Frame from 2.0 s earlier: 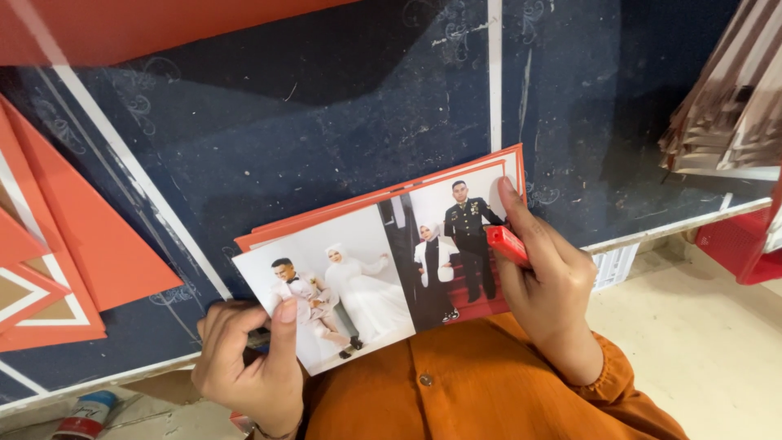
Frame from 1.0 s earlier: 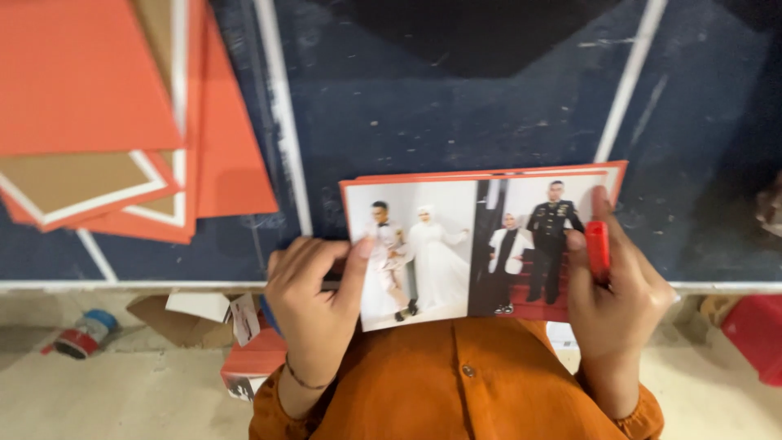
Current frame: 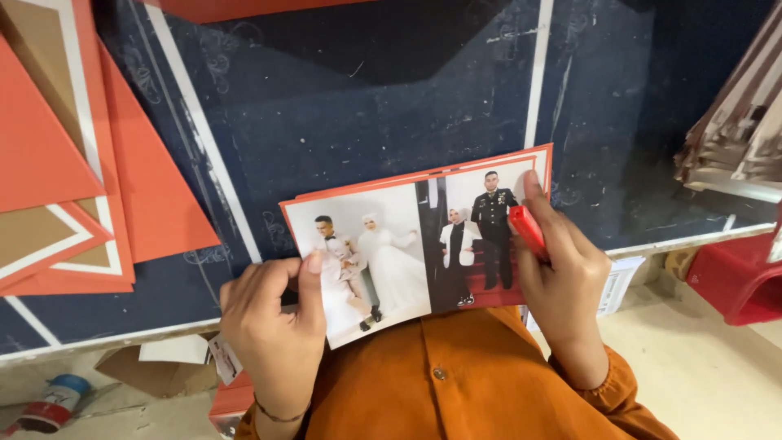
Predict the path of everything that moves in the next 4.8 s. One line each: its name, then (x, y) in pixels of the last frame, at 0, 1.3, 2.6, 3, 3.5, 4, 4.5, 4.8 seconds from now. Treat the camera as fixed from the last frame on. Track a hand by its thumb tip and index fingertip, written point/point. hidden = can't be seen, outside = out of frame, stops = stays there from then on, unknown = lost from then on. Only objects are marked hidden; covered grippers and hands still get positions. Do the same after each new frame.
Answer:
red plastic stick tool: (528, 232) (520, 218) (556, 231) (549, 227) (521, 264) (522, 272) (490, 271) (488, 151)
left hand: (316, 257)/(307, 281) (320, 250)/(310, 277) (312, 240)/(301, 278) (311, 243)/(297, 282) (335, 273)/(296, 274) (329, 279)/(295, 276) (377, 289)/(377, 264) (397, 290)/(375, 240)
right hand: (535, 226)/(530, 185) (508, 217)/(519, 188) (511, 266)/(525, 274) (508, 262)/(547, 273) (522, 261)/(501, 245) (522, 266)/(499, 250) (536, 266)/(496, 265) (538, 172)/(502, 158)

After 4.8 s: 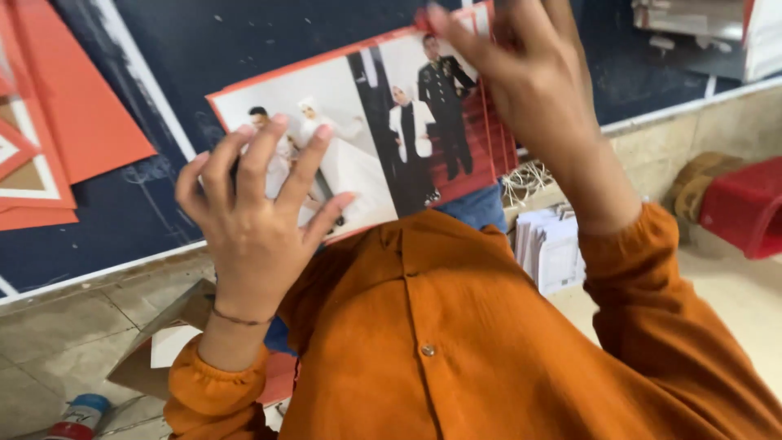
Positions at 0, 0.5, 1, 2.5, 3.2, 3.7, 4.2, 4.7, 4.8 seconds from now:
red plastic stick tool: (430, 22) (405, 59) (211, 149) (335, 225) (500, 146) (484, 155) (357, 68) (260, 64) outside
folding wedding photo invitation: (370, 137) (370, 131) (365, 134) (354, 138) (383, 126) (372, 116) (373, 125) (374, 110) (366, 113)
left hand: (359, 194)/(321, 130) (359, 224)/(352, 202) (325, 280)/(324, 248) (302, 223)/(261, 202) (294, 221)/(295, 240) (294, 220)/(290, 226) (295, 225)/(287, 232) (297, 223)/(283, 221) (295, 223)/(293, 243)
right hand: (489, 41)/(444, 22) (441, 90)/(402, 74) (252, 141)/(202, 141) (389, 240)/(367, 219) (498, 179)/(511, 143) (481, 194)/(479, 150) (394, 114)/(365, 76) (326, 111)/(289, 70) (380, 39)/outside

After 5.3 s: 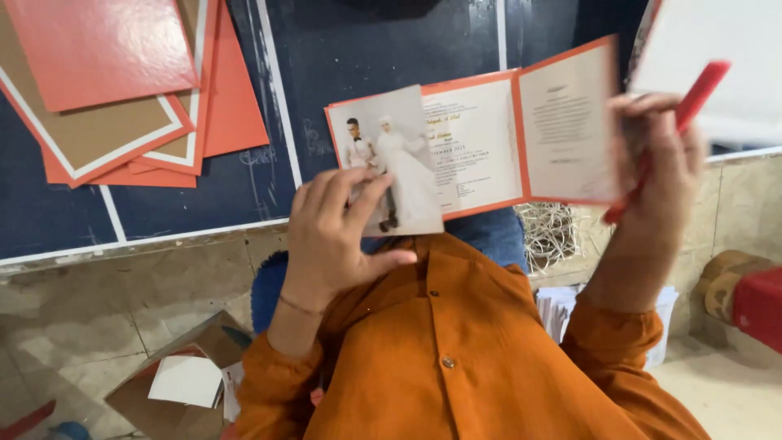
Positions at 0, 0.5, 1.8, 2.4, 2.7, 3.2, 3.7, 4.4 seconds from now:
red plastic stick tool: (678, 122) (565, 165) hidden (524, 237) (479, 249) (448, 223) (743, 187) (765, 252)
folding wedding photo invitation: hidden hidden hidden (433, 94) (429, 90) (481, 172) (376, 189) (203, 171)
brown cover board with orange border: hidden hidden (442, 143) (366, 161) stops
left hand: (413, 249)/(382, 176) outside (426, 213)/(440, 198) (432, 167)/(445, 200) (434, 175)/(427, 227) (395, 259)/(438, 190) (303, 201)/(295, 176) (120, 265)/(126, 236)
right hand: (656, 109)/(625, 115) (555, 133)/(552, 118) unknown

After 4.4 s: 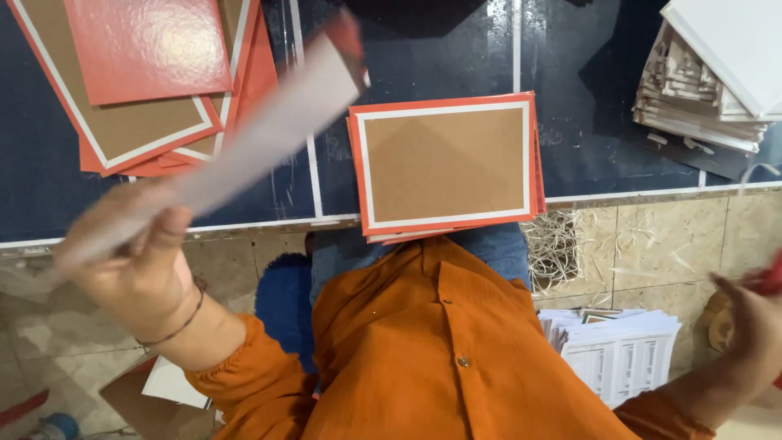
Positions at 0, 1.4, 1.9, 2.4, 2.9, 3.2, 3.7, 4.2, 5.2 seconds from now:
red plastic stick tool: (767, 279) (696, 238) (577, 177) (534, 169) (533, 164) (533, 163) (539, 160) (545, 160) (528, 165)
folding wedding photo invitation: (232, 159) (531, 275) (446, 165) (433, 160) (434, 159) (436, 159) (445, 155) stops
brown cover board with orange border: (445, 165) (441, 160) (427, 145) stops
left hand: (149, 239)/(157, 214) (437, 195)/(443, 157) (367, 180)/(349, 195) (356, 173)/(346, 190) (358, 176)/(347, 194) (359, 175)/(348, 192) (366, 163)/(354, 185) (368, 159)/(353, 185) (362, 151)/(352, 180)
right hand: (717, 270)/(736, 276) (671, 231)/(688, 229) (544, 161)/(583, 113) (528, 155)/(528, 120) (529, 150)/(528, 117) (528, 150)/(528, 118) (531, 146)/(529, 118) (530, 146)/(532, 118) (534, 159)/(523, 116)

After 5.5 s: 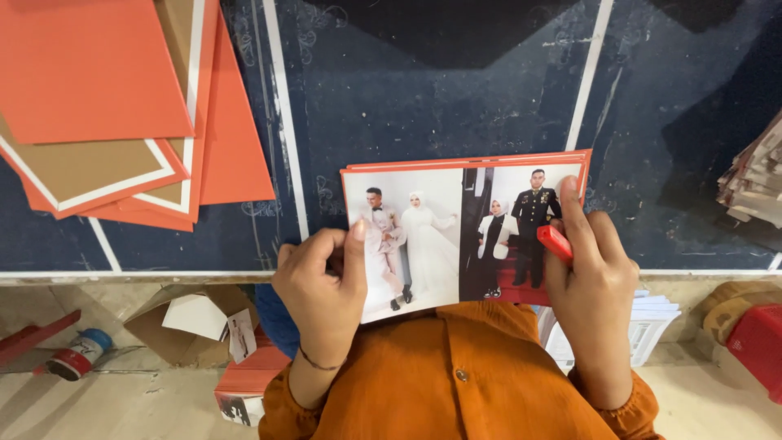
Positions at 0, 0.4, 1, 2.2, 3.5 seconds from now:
red plastic stick tool: (556, 243) (549, 241) (640, 294) (600, 279) (565, 277)
folding wedding photo invitation: (462, 236) (463, 239) (453, 244) (462, 241) (510, 253)
left hand: (362, 230)/(352, 262) (366, 227)/(349, 268) (356, 215)/(330, 260) (369, 238)/(341, 243) (485, 362)/(447, 364)
right hand: (564, 234)/(567, 186) (564, 232)/(568, 187) (568, 272)/(599, 252) (554, 277)/(579, 285) (540, 267)/(555, 210)

